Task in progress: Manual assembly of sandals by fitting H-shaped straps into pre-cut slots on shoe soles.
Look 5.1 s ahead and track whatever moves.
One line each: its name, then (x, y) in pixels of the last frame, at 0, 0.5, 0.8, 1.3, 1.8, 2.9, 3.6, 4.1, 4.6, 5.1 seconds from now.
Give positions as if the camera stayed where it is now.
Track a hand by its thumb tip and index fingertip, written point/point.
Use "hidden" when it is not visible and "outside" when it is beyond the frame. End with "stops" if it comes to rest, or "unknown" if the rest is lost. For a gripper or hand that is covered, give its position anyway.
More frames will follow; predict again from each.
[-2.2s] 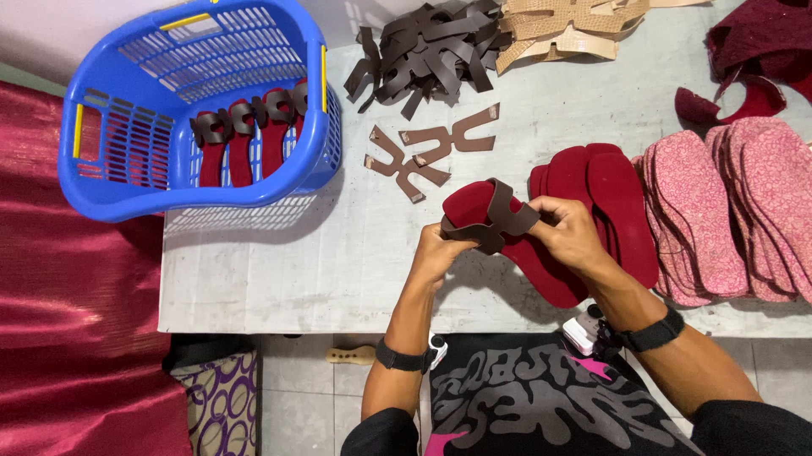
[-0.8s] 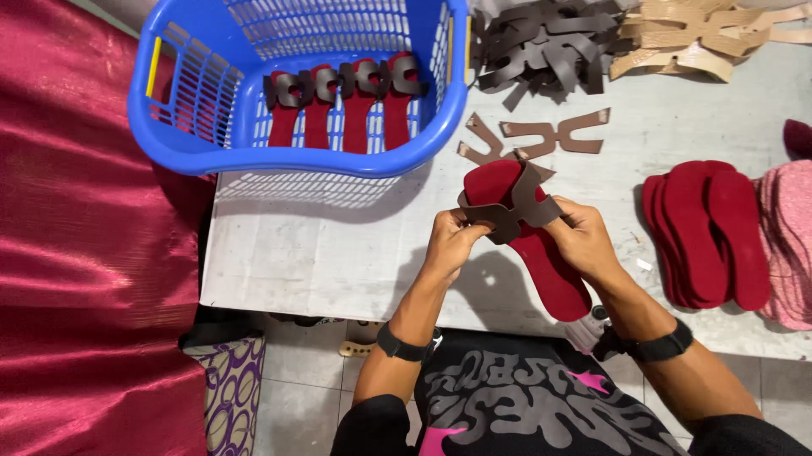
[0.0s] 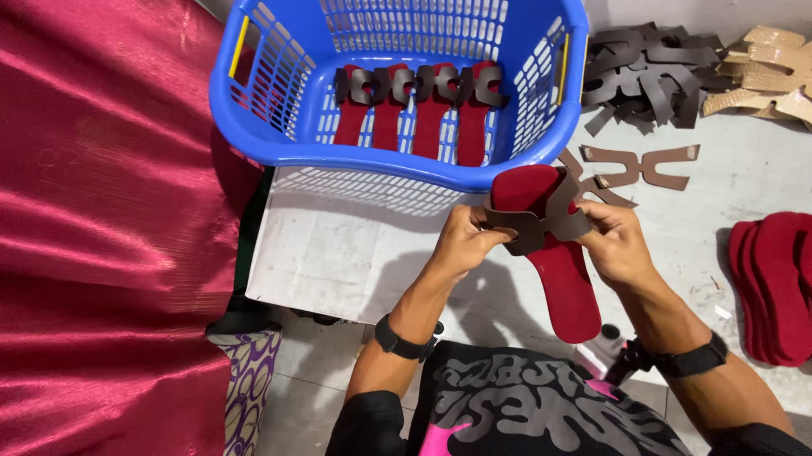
red sandal with dark brown H-strap: (548, 248) (537, 222) (553, 165) (534, 19) outside (462, 127) (484, 35) (595, 200) (644, 295) (681, 317)
left hand: (510, 236)/(515, 226) (498, 195)/(505, 188) (518, 127)/(532, 115) (507, 21)/(507, 32) outside/(476, 4) (449, 135)/(448, 128) (472, 53)/(476, 34) (573, 215)/(574, 196) (622, 307)/(629, 283) (659, 331)/(664, 303)
right hand: (563, 224)/(556, 219) (572, 214)/(568, 182) (589, 162)/(580, 125) outside outside (529, 37)/(547, 41) outside (670, 136)/(662, 110) (734, 235)/(698, 225) (742, 283)/(716, 274)

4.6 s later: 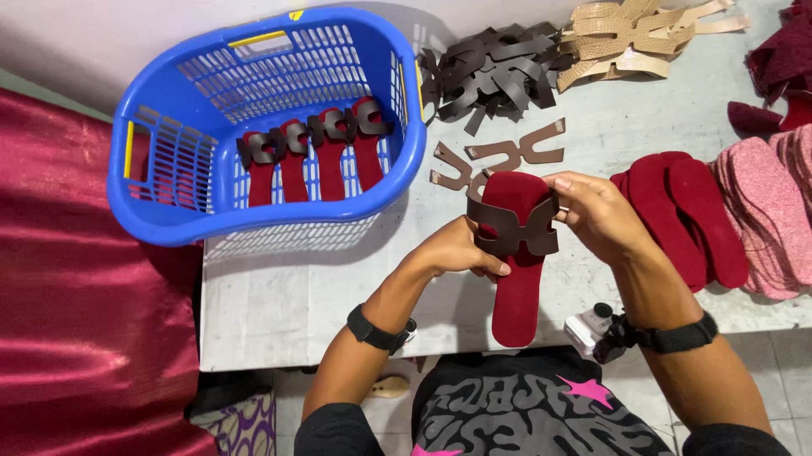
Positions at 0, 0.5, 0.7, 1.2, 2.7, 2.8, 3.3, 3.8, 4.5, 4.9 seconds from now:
red sandal with dark brown H-strap: (518, 256) (563, 264) (574, 266) (589, 258) (587, 286) (586, 287) (582, 291) (588, 290) stops
left hand: (504, 271)/(509, 249) (549, 282)/(550, 257) (562, 282)/(560, 261) (578, 274)/(567, 243) (559, 255)/(555, 233) (560, 253)/(554, 230) (557, 255)/(563, 251) (585, 245)/(572, 241) (559, 253)/(568, 248) (569, 249)/(578, 240)
right hand: (558, 183)/(537, 184) (593, 220)/(576, 218) (604, 221)/(585, 221) (612, 205)/(608, 210) (598, 231)/(592, 236) (595, 233)/(593, 239) (598, 239)/(593, 246) (606, 248)/(596, 246) (598, 250)/(623, 253) (600, 245)/(624, 249)

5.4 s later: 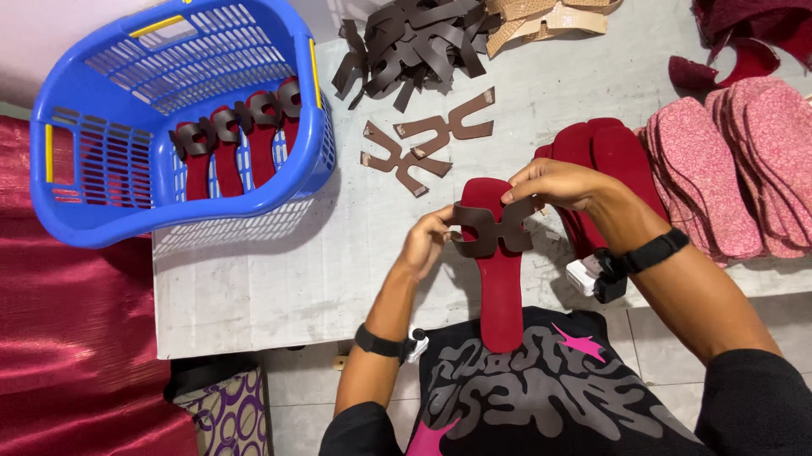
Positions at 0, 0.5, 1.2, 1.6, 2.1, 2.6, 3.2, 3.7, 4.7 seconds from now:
red sandal with dark brown H-strap: (497, 262) (486, 270) (473, 251) (486, 241) (500, 233) (500, 237) (515, 242) (521, 245) (521, 238)
left hand: (444, 223)/(472, 208) (473, 212)/(476, 196) (453, 197)/(454, 195) (454, 187)/(457, 186) (460, 186)/(461, 185) (462, 194)/(461, 191) (466, 206)/(468, 200) (471, 216)/(477, 206) (472, 207)/(471, 196)
right hand: (506, 196)/(518, 206) (486, 209)/(498, 216) (511, 237)/(492, 213) (489, 219)/(480, 206) (498, 206)/(489, 204) (496, 213)/(493, 215) (504, 219)/(502, 220) (511, 223)/(509, 223) (517, 217)/(512, 216)

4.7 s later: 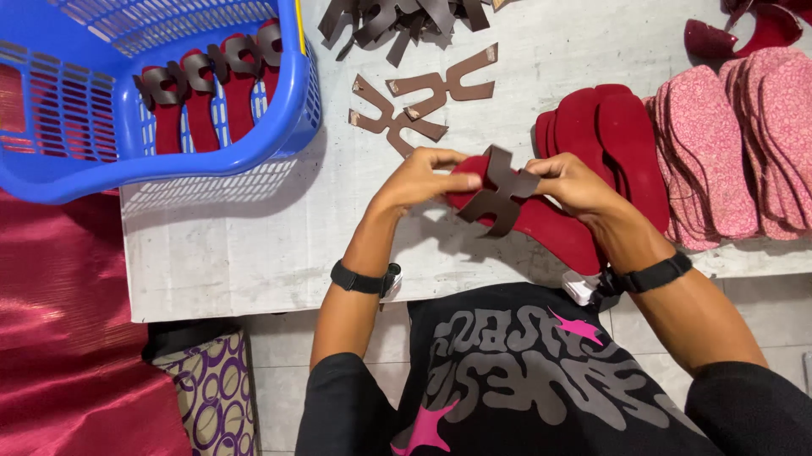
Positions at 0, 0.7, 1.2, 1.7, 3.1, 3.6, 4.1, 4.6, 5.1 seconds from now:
red sandal with dark brown H-strap: (527, 213) (524, 171) (520, 177) (501, 178) (122, 75) outside (129, 1) (172, 26) (220, 56)
left hand: (475, 179)/(474, 166) (492, 183)/(486, 165) (506, 190)/(493, 164) (487, 173)/(485, 166) (138, 84)/(149, 77) outside outside (164, 8)/(168, 1) (215, 39)/(222, 37)
right hand: (522, 189)/(517, 189) (538, 140)/(529, 137) (530, 146)/(522, 148) (514, 154)/(511, 164) (154, 56)/(162, 55) outside outside outside/(196, 1) (230, 37)/(241, 44)

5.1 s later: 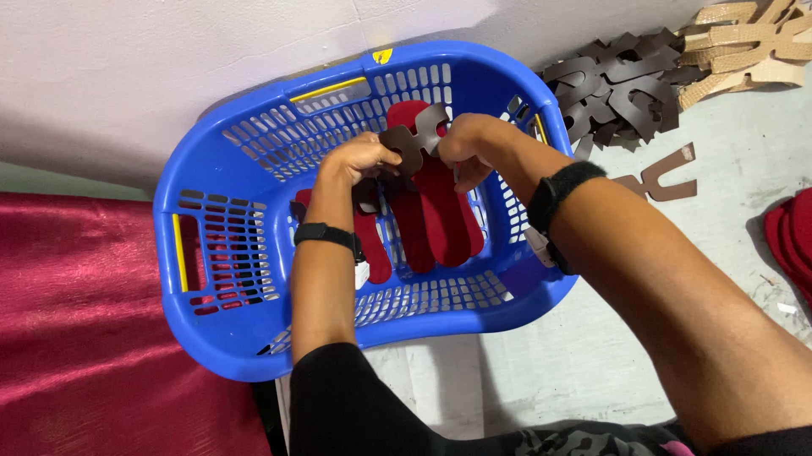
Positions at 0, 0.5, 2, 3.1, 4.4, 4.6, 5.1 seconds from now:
red sandal with dark brown H-strap: (434, 181) (445, 201) stops
red shoe sole: hidden hidden hidden outside outside outside (771, 372)
left hand: (399, 159)/(403, 156) (418, 187)/(416, 182) (377, 157)/(375, 167) (727, 341)/(721, 341) (770, 379)/(747, 335) (753, 366)/(753, 344) (700, 318)/(712, 325)
right hand: (451, 162)/(454, 167) (449, 114)/(461, 125) (574, 149)/(568, 138) outside outside (783, 439)/(802, 398) outside

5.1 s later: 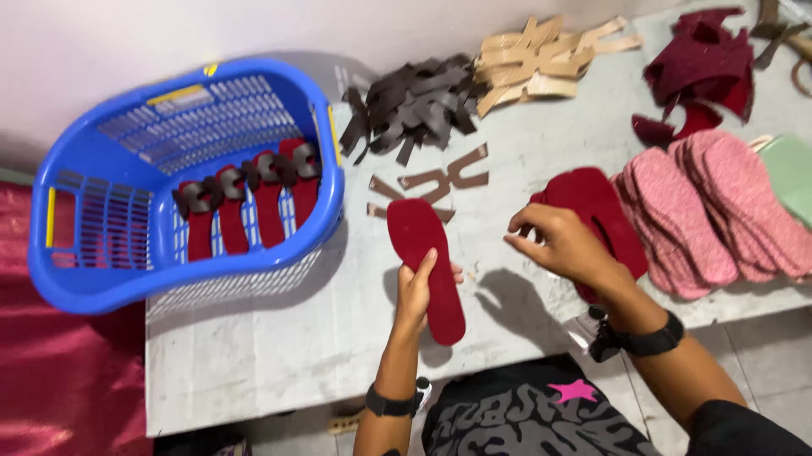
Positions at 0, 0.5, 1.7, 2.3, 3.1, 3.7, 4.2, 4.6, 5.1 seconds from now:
red shoe sole: (428, 267) (469, 243) (479, 224) (460, 262) (472, 310) (501, 312) (502, 311) (507, 334) (516, 343)
tan textured H-strap: hidden (537, 74) (567, 78) (558, 267) (494, 301) (522, 291) (524, 290) (525, 304) (524, 309)
left hand: (431, 248)/(449, 257) (470, 222)/(478, 226) (484, 206)/(490, 210) (457, 264)/(471, 246) (476, 308)/(477, 281) (502, 316)/(499, 299) (508, 325)/(436, 286) (514, 337)/(470, 275) (485, 313)/(485, 288)
right hand: (508, 240)/(512, 230) (535, 77)/(540, 73) (561, 85)/(573, 76) (539, 281)/(562, 282) (507, 302)/(497, 288) (534, 288)/(537, 274) (531, 281)/(541, 273) (531, 299)/(540, 289) (529, 304)/(538, 292)

